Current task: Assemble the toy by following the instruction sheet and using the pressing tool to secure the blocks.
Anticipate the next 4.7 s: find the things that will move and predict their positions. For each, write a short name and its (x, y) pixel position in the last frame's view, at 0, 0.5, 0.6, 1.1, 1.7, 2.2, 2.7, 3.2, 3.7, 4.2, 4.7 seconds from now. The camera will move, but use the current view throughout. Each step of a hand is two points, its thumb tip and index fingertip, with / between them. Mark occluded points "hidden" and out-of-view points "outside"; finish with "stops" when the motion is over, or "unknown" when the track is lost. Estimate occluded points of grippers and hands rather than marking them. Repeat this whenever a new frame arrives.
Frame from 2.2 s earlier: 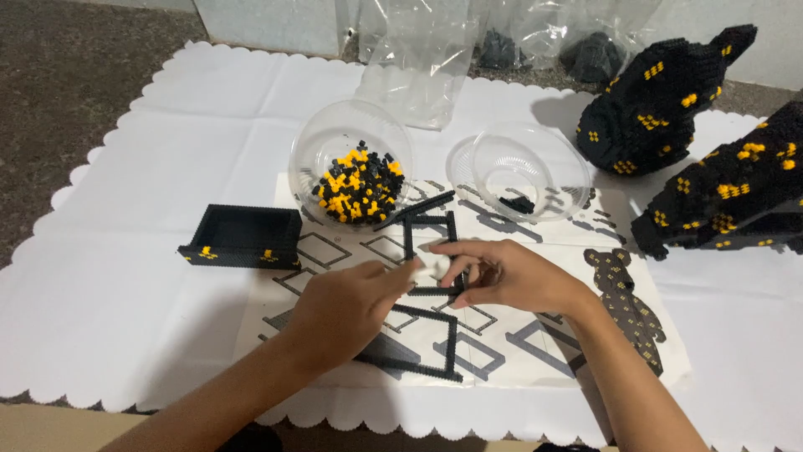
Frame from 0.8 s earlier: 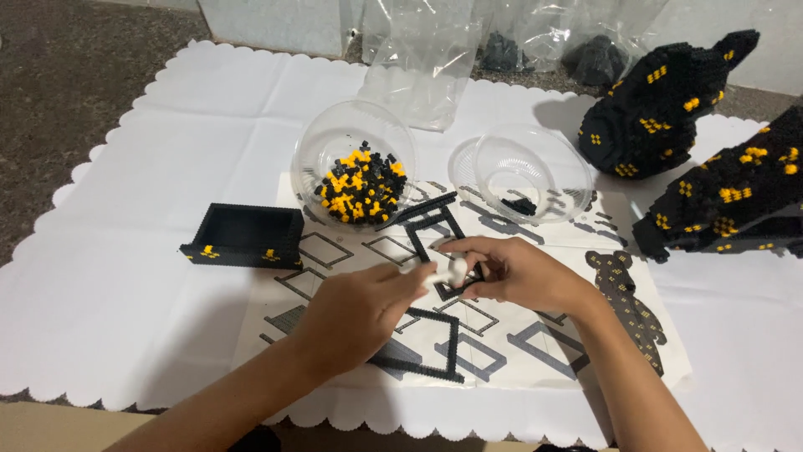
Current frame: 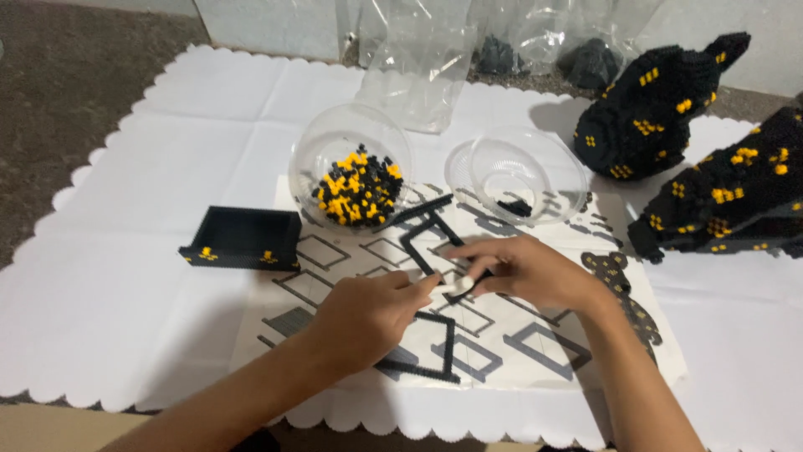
small white mallet: (449, 288) (444, 259) (437, 248) (438, 271) (464, 266) (445, 255) (433, 276) (423, 276) (420, 249) (405, 247) (409, 258)
black rectangular block frame: (442, 256) (436, 258) (431, 257) (442, 258) (440, 262) (440, 267) (443, 262) (445, 263) (445, 263) (445, 267) (455, 268)
left hand: (425, 295)/(440, 276) (419, 273)/(434, 255) (412, 263)/(426, 244) (418, 280)/(431, 264) (438, 275)/(449, 257) (420, 274)/(438, 254) (410, 289)/(426, 270) (398, 284)/(411, 278) (392, 259)/(407, 241) (378, 261)/(393, 249) (383, 273)/(394, 266)
right hand: (480, 291)/(446, 255) (446, 301)/(430, 244) (434, 306)/(427, 244) (465, 300)/(445, 246) (479, 295)/(452, 246) (470, 296)/(445, 257) (472, 287)/(448, 252) (472, 289)/(450, 254) (473, 290)/(450, 256) (471, 292)/(449, 257) (438, 305)/(426, 241)

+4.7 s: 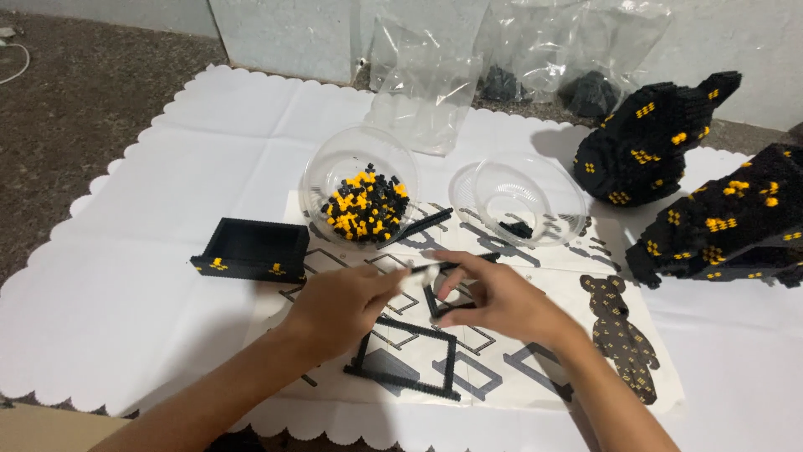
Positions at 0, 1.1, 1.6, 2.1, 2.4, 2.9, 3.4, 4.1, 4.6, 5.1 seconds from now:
small white mallet: (418, 275) (429, 233) (436, 256) (445, 278) (435, 245) (433, 240) (440, 262) (438, 255) (429, 235) (439, 260)
black rectangular block frame: (462, 286) (450, 277) (455, 263) (452, 252) (448, 242) (448, 239) (446, 243) (444, 248) (444, 240) (448, 249)
left hand: (393, 288)/(403, 282) (408, 244)/(411, 254) (424, 287)/(411, 274) (426, 288)/(420, 282) (425, 265)/(412, 269) (430, 259)/(416, 264) (429, 273)/(415, 274) (419, 263)/(417, 269) (416, 248)/(415, 241) (428, 260)/(437, 252)
right hand: (444, 321)/(434, 259) (465, 311)/(434, 269) (480, 295)/(447, 262) (486, 289)/(454, 255) (494, 250)/(486, 219) (492, 243)/(487, 229) (486, 251)/(482, 232) (475, 287)/(454, 260) (476, 275)/(460, 249) (479, 288)/(459, 258)

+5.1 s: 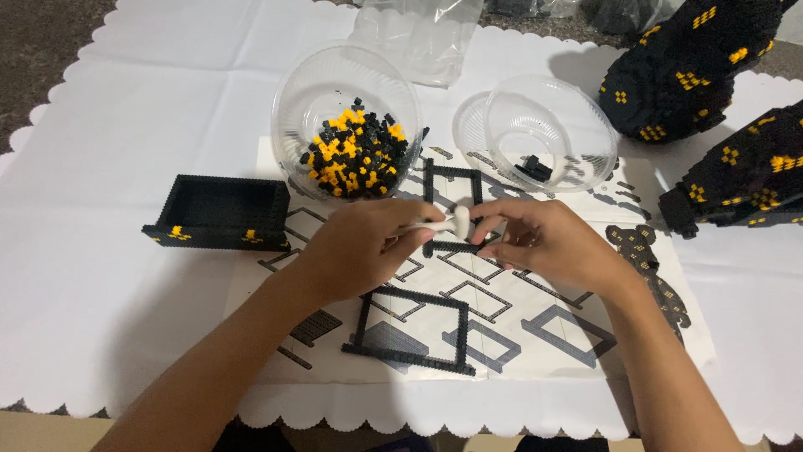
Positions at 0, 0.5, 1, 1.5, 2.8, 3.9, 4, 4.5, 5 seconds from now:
small white mallet: (444, 225) (444, 213) (430, 228) (429, 178) (378, 216) stops
black rectangular block frame: (453, 208) (453, 207) (452, 215) (454, 213) (508, 189) (433, 231) (434, 231) (441, 228) (469, 206)
black rectangular block frame: (410, 329) (410, 329) (410, 329) (410, 329) (419, 331) (430, 259) (430, 259) (430, 259) (402, 310)
left hand: (430, 226)/(441, 214) (422, 221)/(430, 228) (410, 233)/(414, 238) (409, 189)/(419, 178) (421, 301)/(430, 277) (406, 202)/(424, 180) (406, 199)/(424, 182) (408, 192)/(413, 198) (399, 337)/(420, 312)
right hand: (490, 253)/(466, 219) (481, 252)/(461, 224) (489, 250)/(466, 222) (477, 268)/(461, 210) (585, 202)/(570, 172) (480, 280)/(478, 287) (481, 274)/(471, 284) (494, 256)/(478, 271) (529, 232)/(519, 257)

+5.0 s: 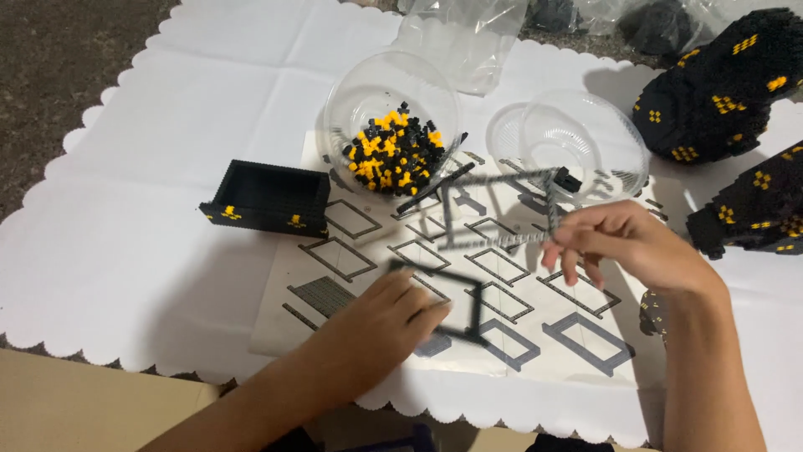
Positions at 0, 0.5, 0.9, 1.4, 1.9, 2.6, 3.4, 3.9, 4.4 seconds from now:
black rectangular block frame: (501, 210) (450, 236) (449, 235) (417, 235) (382, 235) stops
black rectangular block frame: (430, 301) (264, 196) (232, 194) (355, 234) (502, 261) (525, 241) stops
black block drawer with yellow marks: (269, 198) (282, 197) (255, 196) (384, 234) (512, 261) (520, 266) (522, 254) stops
left hand: (426, 326)/(448, 305) (272, 239)/(255, 207) (231, 237)/(251, 207) (340, 276)/(378, 243) (492, 287)/(497, 282) (539, 284)/(525, 273) (524, 279)/(525, 269) (520, 278)/(517, 273) (511, 284)/(526, 275)
right hand: (559, 238)/(547, 261) (508, 235)/(543, 264) (497, 254)/(531, 244) (486, 246)/(467, 236) (532, 215)/(513, 220) (629, 192)/(563, 195) (578, 304)/(551, 220) (581, 307)/(568, 215) (565, 296)/(593, 264)

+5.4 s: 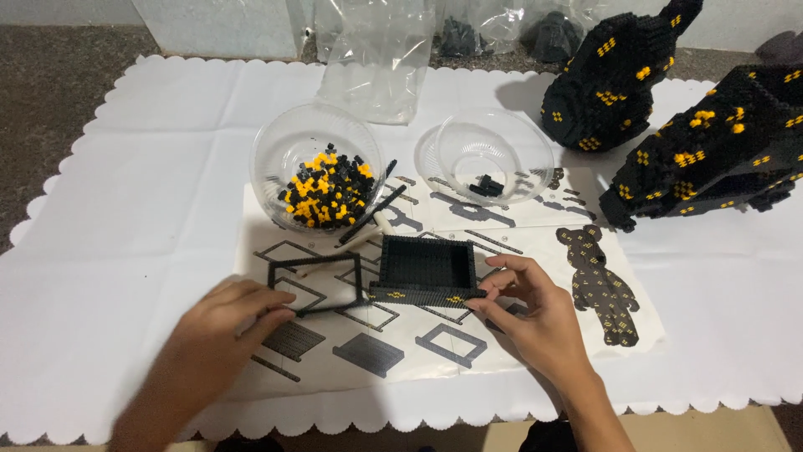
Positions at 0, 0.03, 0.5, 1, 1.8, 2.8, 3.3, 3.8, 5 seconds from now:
black rectangular block frame: (315, 286) (315, 288) (303, 294) (227, 286) (224, 281) stops
black rectangular block frame: (428, 265) (428, 265) (428, 265) (428, 265) (436, 255) (439, 252) (436, 250) (421, 228) (430, 226)
black block drawer with yellow marks: (428, 271) (428, 271) (431, 270) (431, 268) (436, 261) (434, 261) (432, 260) (420, 237) (412, 235)
left hand: (286, 315)/(290, 301) (281, 309)/(287, 298) (288, 273)/(297, 261) (251, 264)/(254, 250) (448, 291)/(461, 272) (447, 291)/(465, 262) (444, 290)/(461, 265) (435, 259)/(442, 238) (428, 248)/(448, 243)
right hand: (473, 304)/(487, 265) (473, 305)/(486, 265) (475, 301)/(489, 262) (476, 301)/(489, 264) (483, 296)/(489, 265) (483, 292)/(493, 261) (485, 286)/(493, 260) (468, 259)/(478, 231) (481, 264)/(494, 243)

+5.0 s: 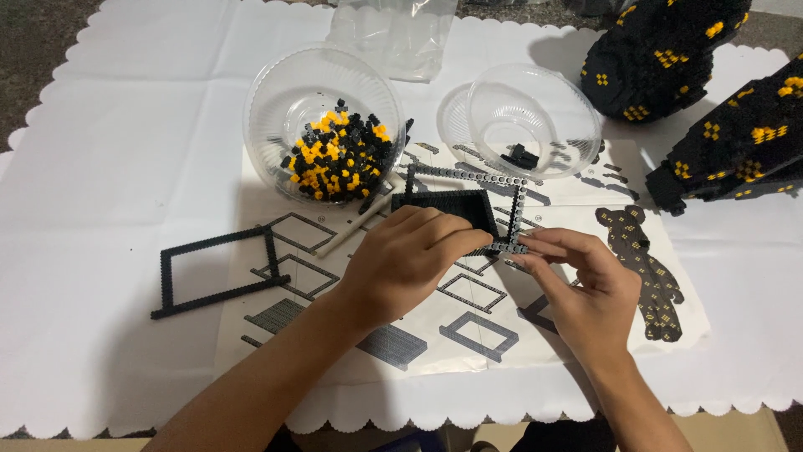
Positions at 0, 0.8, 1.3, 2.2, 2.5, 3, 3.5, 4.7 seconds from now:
black rectangular block frame: (463, 211) (447, 193) (446, 198) (448, 204) (447, 203) (435, 190) (440, 196) (444, 190)
black block drawer with yellow marks: (443, 222) (447, 224) (446, 224) (447, 225) (446, 224) (447, 227) (450, 231) (457, 239)
left hand: (459, 238)/(489, 235) (445, 227)/(478, 220) (439, 230)/(480, 219) (444, 239)/(477, 231) (442, 235)/(480, 227) (450, 223)/(469, 212) (454, 228)/(471, 218) (448, 224)/(478, 221)
right hand: (519, 258)/(538, 235) (520, 251)/(526, 220) (514, 255)/(522, 226) (520, 252)/(528, 226) (519, 251)/(527, 225) (498, 260)/(500, 231) (493, 263)/(495, 246) (497, 275)/(494, 255)

